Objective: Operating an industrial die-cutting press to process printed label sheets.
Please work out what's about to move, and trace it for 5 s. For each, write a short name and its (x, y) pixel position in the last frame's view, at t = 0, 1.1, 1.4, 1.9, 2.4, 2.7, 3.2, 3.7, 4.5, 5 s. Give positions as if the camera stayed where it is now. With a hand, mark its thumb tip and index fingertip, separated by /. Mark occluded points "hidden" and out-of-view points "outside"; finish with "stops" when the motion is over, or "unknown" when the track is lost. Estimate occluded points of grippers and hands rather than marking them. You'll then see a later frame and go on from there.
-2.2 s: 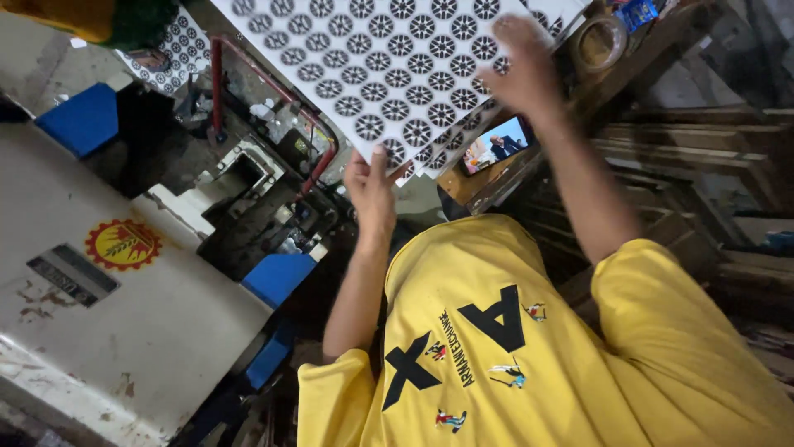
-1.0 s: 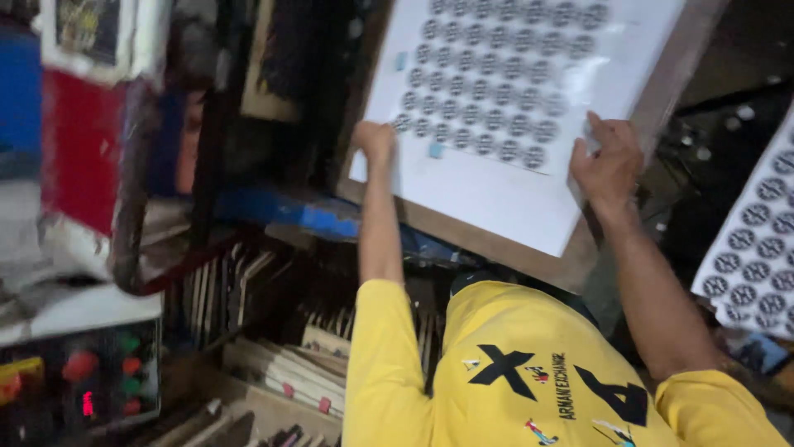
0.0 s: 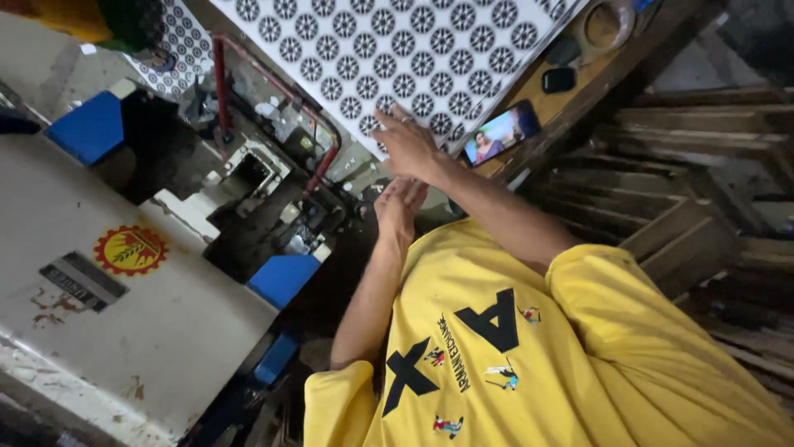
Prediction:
white label sheet with black wheel prints: (397, 50) (229, 136) (238, 155) hidden hidden hidden hidden hidden hidden hidden
white label sheet with black wheel prints: hidden (448, 34) (448, 34) (448, 34) (376, 41) (369, 47) (286, 128) (207, 171) hidden hidden
white label sheet with black wheel prints: hidden hidden hidden hidden hidden hidden (429, 7) (429, 7) (429, 7) (389, 56)
left hand: (404, 176)/(409, 171) (213, 279)/(217, 282) (225, 283)/(232, 286) (257, 314)/(265, 301) (406, 181)/(407, 180) (382, 151)/(387, 145) (229, 279)/(246, 268) (192, 281)/(202, 283) (334, 240)/(336, 232) (407, 165)/(399, 163)
right hand: (396, 152)/(377, 132) (231, 184)/(210, 167) (235, 204)/(224, 201) (393, 169)/(384, 121) (392, 154)/(380, 118) (470, 77)/(474, 34) (377, 120)/(355, 101) (241, 211)/(225, 188) (395, 165)/(379, 118) (389, 149)/(385, 103)

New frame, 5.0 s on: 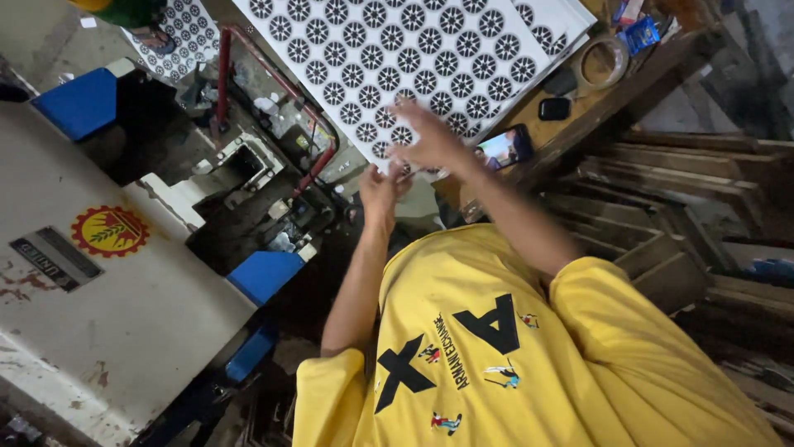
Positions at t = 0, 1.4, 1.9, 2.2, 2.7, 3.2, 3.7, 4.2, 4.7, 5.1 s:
white label sheet with black wheel prints: (397, 62) (210, 166) hidden hidden hidden hidden hidden hidden hidden hidden
white label sheet with black wheel prints: hidden (386, 94) (386, 94) (386, 94) (395, 81) (238, 156) (67, 274) outside stops
white label sheet with black wheel prints: hidden hidden hidden hidden hidden outside outside outside outside (373, 51)
left hand: (405, 171)/(397, 168) (188, 284)/(190, 289) (319, 234)/(325, 234) (391, 179)/(386, 183) (385, 183)/(382, 198) (262, 223)/(266, 203) (175, 266)/(176, 270) (159, 363)/(171, 355) (373, 211)/(376, 204) (381, 149)/(380, 137)
right hand: (389, 154)/(389, 108) (255, 220)/(238, 202) (436, 254)/(445, 247) (450, 248)/(454, 243) (458, 269)/(461, 267) (435, 78)/(427, 32) (207, 188)/(191, 166) (334, 174)/(318, 150) (386, 170)/(379, 134) (444, 108)/(452, 60)

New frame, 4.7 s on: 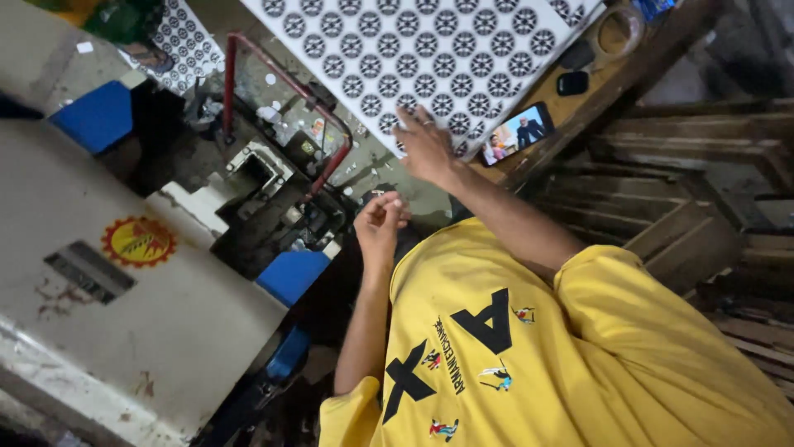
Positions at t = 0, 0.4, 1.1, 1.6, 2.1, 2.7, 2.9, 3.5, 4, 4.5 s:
white label sheet with black wheel prints: (416, 56) (388, 48) (218, 190) (182, 229) hidden hidden hidden (93, 324) hidden hidden
white label sheet with black wheel prints: hidden hidden (426, 62) (426, 62) (426, 62) (398, 62) (383, 56) (247, 173) (198, 203) hidden
left hand: (398, 201)/(400, 195) (404, 138)/(401, 127) (222, 296)/(237, 292) (212, 289)/(216, 295) (230, 351)/(267, 332) (409, 174)/(406, 167) (391, 124)/(373, 114) (224, 294)/(238, 286) (204, 284)/(210, 285) (201, 389)/(232, 365)
right hand: (404, 162)/(395, 127) (461, 93)/(466, 45) (310, 142)/(293, 122) (244, 212)/(228, 204) (386, 169)/(375, 121) (384, 167)/(376, 117) (442, 83)/(454, 31) (340, 129)/(321, 111) (251, 201)/(234, 184) (394, 163)/(376, 119)

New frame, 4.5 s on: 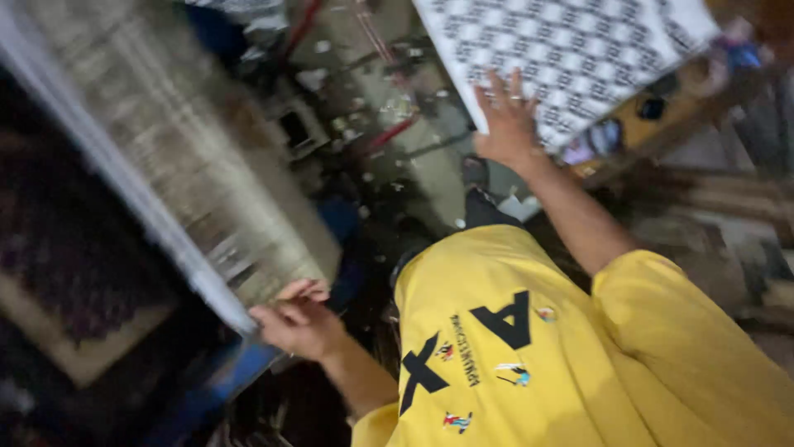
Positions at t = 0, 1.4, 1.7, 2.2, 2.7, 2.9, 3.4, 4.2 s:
white label sheet with black wheel prints: (558, 56) (403, 92) (283, 87) (241, 145) hidden hidden hidden hidden
white label sheet with black wheel prints: hidden (512, 49) (512, 49) (512, 49) (512, 49) (512, 49) (485, 34) (272, 108)
left hand: (262, 307)/(296, 291) (357, 175)/(364, 173) (247, 207)/(262, 213) (212, 260)/(209, 266) (422, 199)/(423, 191) (465, 182)/(459, 170) (509, 86)/(497, 68) (240, 215)/(252, 220)
right hand: (478, 139)/(477, 90) (512, 85)/(490, 67) (359, 105)/(346, 83) (327, 176)/(312, 154) (461, 154)/(468, 103) (460, 154)/(462, 105) (548, 77)/(558, 33) (351, 100)/(339, 78)

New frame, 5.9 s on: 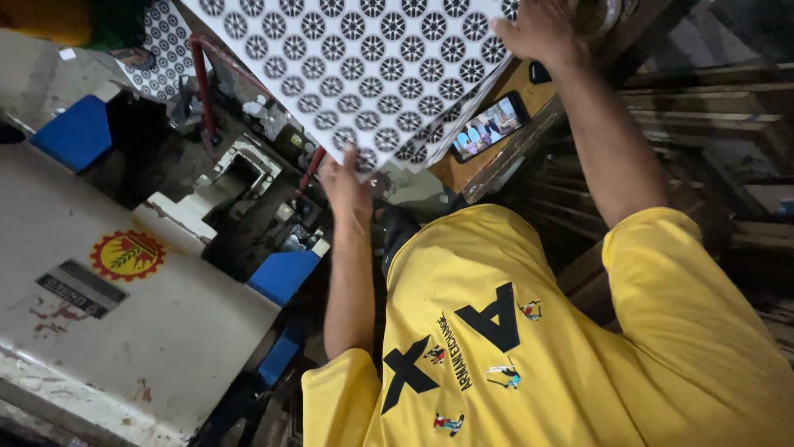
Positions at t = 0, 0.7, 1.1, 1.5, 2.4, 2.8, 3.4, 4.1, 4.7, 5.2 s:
white label sheet with black wheel prints: (366, 62) (163, 226) (185, 240) (52, 369) hidden hidden hidden hidden hidden hidden
white label sheet with black wheel prints: hidden (453, 65) (453, 65) (453, 65) (355, 70) (393, 64) (200, 181) hidden hidden hidden
white label sheet with black wheel prints: hidden hidden hidden hidden hidden hidden (301, 112) (301, 112) (356, 51) (332, 102)
left hand: (350, 150)/(355, 144) (211, 287)/(225, 285) (213, 283)/(219, 287) (222, 356)/(229, 310) (399, 183)/(376, 170) (395, 137)/(391, 126) (199, 280)/(209, 280) (215, 379)/(219, 369) (391, 156)/(390, 150) (293, 188)/(277, 164)
right hand: (493, 38)/outside (257, 181)/(233, 154) (244, 212)/(226, 200) (277, 333)/(236, 326) (375, 171)/(369, 137) (457, 74)/(459, 33) (232, 183)/(214, 163) (343, 159)/(320, 128) (377, 148)/(366, 100) (456, 61)/(455, 39)

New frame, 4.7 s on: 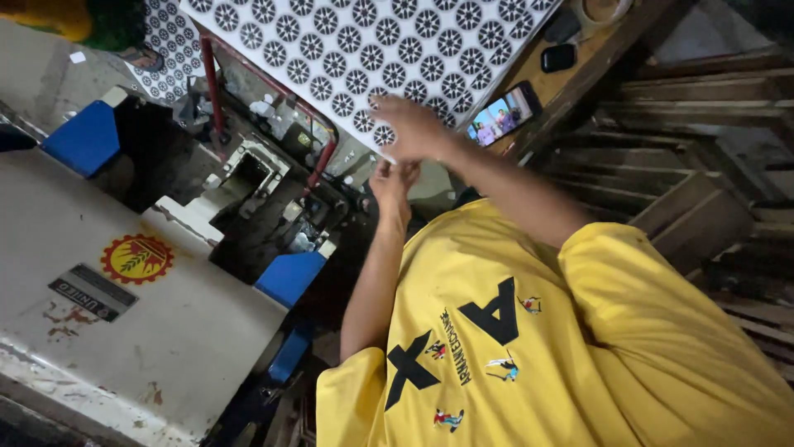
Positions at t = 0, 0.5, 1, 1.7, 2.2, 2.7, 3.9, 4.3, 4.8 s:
white label sheet with black wheel prints: (366, 50) (343, 103) (176, 219) (108, 306) hidden hidden hidden hidden hidden
white label sheet with black wheel prints: hidden hidden (268, 162) (268, 162) (340, 54) (347, 58) (138, 273) (36, 337) hidden
white label sheet with black wheel prints: hidden hidden hidden hidden hidden hidden (446, 1) (446, 1) (340, 49)
left hand: (402, 157)/(401, 151) (302, 192)/(287, 167) (215, 282)/(228, 279) (193, 351)/(198, 347) (366, 170)/(367, 173) (371, 169)/(364, 188) (208, 290)/(216, 292) (206, 370)/(215, 362) (368, 167)/(370, 158)
right hand: (387, 149)/(376, 99) (470, 59)/(468, 36) (257, 169)/(232, 151) (283, 205)/(261, 199) unknown

